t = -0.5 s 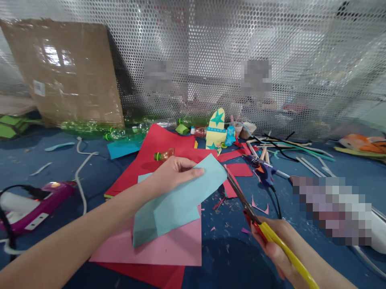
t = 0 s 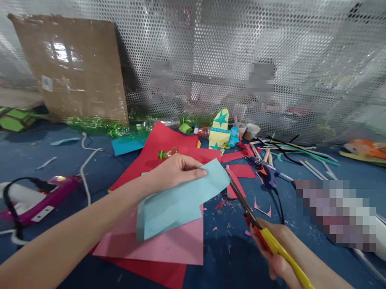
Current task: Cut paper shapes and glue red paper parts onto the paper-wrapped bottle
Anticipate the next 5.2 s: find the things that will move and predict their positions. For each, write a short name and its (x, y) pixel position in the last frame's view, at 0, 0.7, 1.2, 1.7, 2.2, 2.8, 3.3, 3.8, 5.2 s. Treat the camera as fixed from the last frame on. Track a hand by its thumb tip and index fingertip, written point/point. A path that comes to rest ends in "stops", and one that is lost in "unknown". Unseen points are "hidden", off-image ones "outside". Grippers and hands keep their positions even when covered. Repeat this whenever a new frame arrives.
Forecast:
light blue paper strip: (186, 198) (187, 210) (189, 207) (188, 208) (182, 204) (197, 186) (196, 181) (190, 177) (192, 192)
scissors with yellow and red handles: (257, 227) (258, 226) (258, 226) (258, 226) (257, 226) (261, 217) (259, 217) (253, 224) (257, 228)
left hand: (208, 175)/(209, 181) (211, 181)/(212, 191) (212, 180)/(213, 189) (211, 180)/(212, 189) (209, 181)/(208, 187) (196, 155)/(210, 171) (224, 212)/(228, 198) (209, 174)/(212, 176) (212, 202)/(220, 200)
right hand: (275, 260)/(269, 252) (277, 257)/(270, 252) (277, 263)/(265, 252) (276, 261)/(267, 255) (268, 262)/(265, 254) (273, 217)/(263, 242) (270, 220)/(255, 240) (263, 252)/(257, 249) (275, 267)/(242, 244)

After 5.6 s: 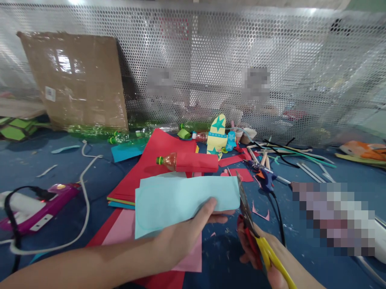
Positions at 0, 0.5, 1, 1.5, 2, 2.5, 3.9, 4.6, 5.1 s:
light blue paper strip: (188, 202) (188, 205) (189, 201) (188, 190) (185, 180) (185, 166) (193, 167) (194, 165) (199, 171)
scissors with yellow and red handles: (254, 233) (256, 233) (256, 233) (257, 234) (256, 233) (255, 233) (256, 231) (253, 231) (259, 219)
left hand: (218, 199)/(225, 209) (221, 200)/(231, 206) (218, 198)/(228, 208) (215, 194)/(223, 205) (208, 189)/(206, 213) (208, 177)/(214, 187) (213, 179)/(218, 184) (206, 176)/(213, 186) (214, 183)/(217, 192)

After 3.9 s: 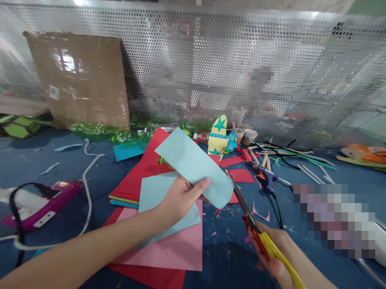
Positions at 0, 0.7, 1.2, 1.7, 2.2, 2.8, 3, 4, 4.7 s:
light blue paper strip: (195, 167) (196, 165) (201, 170) (226, 239) (214, 222) (218, 237) (216, 225) hidden (240, 218)
scissors with yellow and red handles: (257, 230) (254, 231) (260, 220) (280, 194) (271, 197) (266, 211) (265, 211) (270, 221) (269, 221)
left hand: (215, 179)/(220, 183) (208, 176)/(215, 186) (216, 182)/(219, 192) (235, 258)/(231, 257) (230, 203)/(226, 213) (237, 223)/(237, 216) (229, 203)/(226, 203) unknown
right hand: (274, 265)/(264, 258) (266, 273)/(259, 259) (271, 239)/(260, 245) (248, 211)/(265, 214) (244, 209)/(257, 212) (239, 218)/(258, 220) (257, 215)/(255, 226) (286, 247)/(238, 208) (280, 251)/(237, 204)

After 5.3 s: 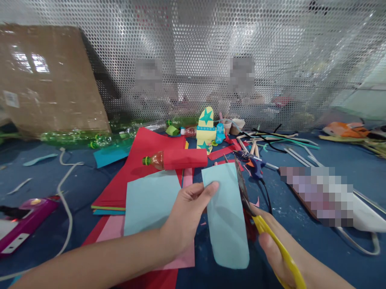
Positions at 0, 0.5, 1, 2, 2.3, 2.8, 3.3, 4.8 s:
light blue paper strip: (226, 215) (225, 214) (225, 214) (228, 216) (231, 216) (232, 217) (227, 213) (204, 191)
left hand: (221, 183)/(218, 202) (221, 182)/(215, 205) (221, 182)/(219, 200) (221, 185)/(218, 204) (223, 186)/(220, 206) (223, 186)/(217, 208) (220, 183)/(218, 202) (213, 168)/(213, 176)
right hand: (262, 240)/(222, 200) (262, 244)/(222, 203) (261, 239)/(222, 204) (260, 235)/(222, 201) (259, 231)/(222, 208) (259, 227)/(226, 218) (264, 228)/(253, 241) (257, 231)/(240, 227)

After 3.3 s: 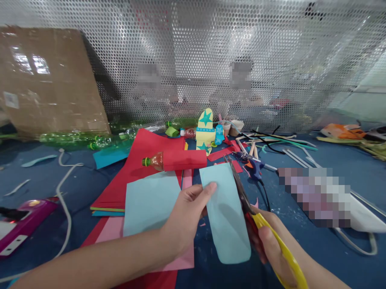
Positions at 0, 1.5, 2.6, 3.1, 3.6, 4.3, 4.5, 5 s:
light blue paper strip: (226, 214) (203, 192) (208, 202) (210, 209) (210, 207) (209, 206) (209, 203) (203, 193)
left hand: (219, 183)/(217, 203) (212, 169)/(212, 177) (216, 175)/(213, 189) (217, 177)/(219, 185) (217, 177)/(219, 185) (217, 177)/(218, 186) (216, 176)/(216, 188) (215, 172)/(215, 183)
right hand: (262, 227)/(252, 241) (256, 231)/(238, 227) (259, 240)/(235, 212) unknown

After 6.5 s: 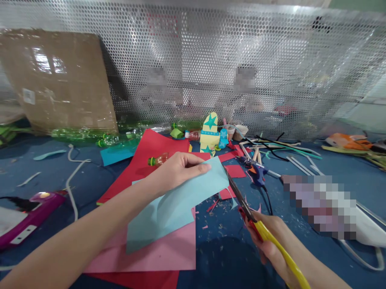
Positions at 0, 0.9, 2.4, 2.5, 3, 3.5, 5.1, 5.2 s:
light blue paper strip: (191, 191) (194, 198) (199, 206) (200, 206) (199, 206) (190, 204) (197, 175) (197, 175)
left hand: (213, 169)/(208, 182) (218, 175)/(216, 189) (223, 182)/(214, 197) (222, 183)/(214, 198) (223, 183)/(215, 198) (218, 181)/(215, 192) (225, 182)/(229, 182) (225, 182)/(229, 183)
right hand: (267, 247)/(261, 245) (273, 263)/(243, 237) (274, 258)/(243, 237) (275, 259)/(241, 237) (276, 261)/(254, 244) (273, 259)/(260, 245) (260, 250)/(236, 223) unknown

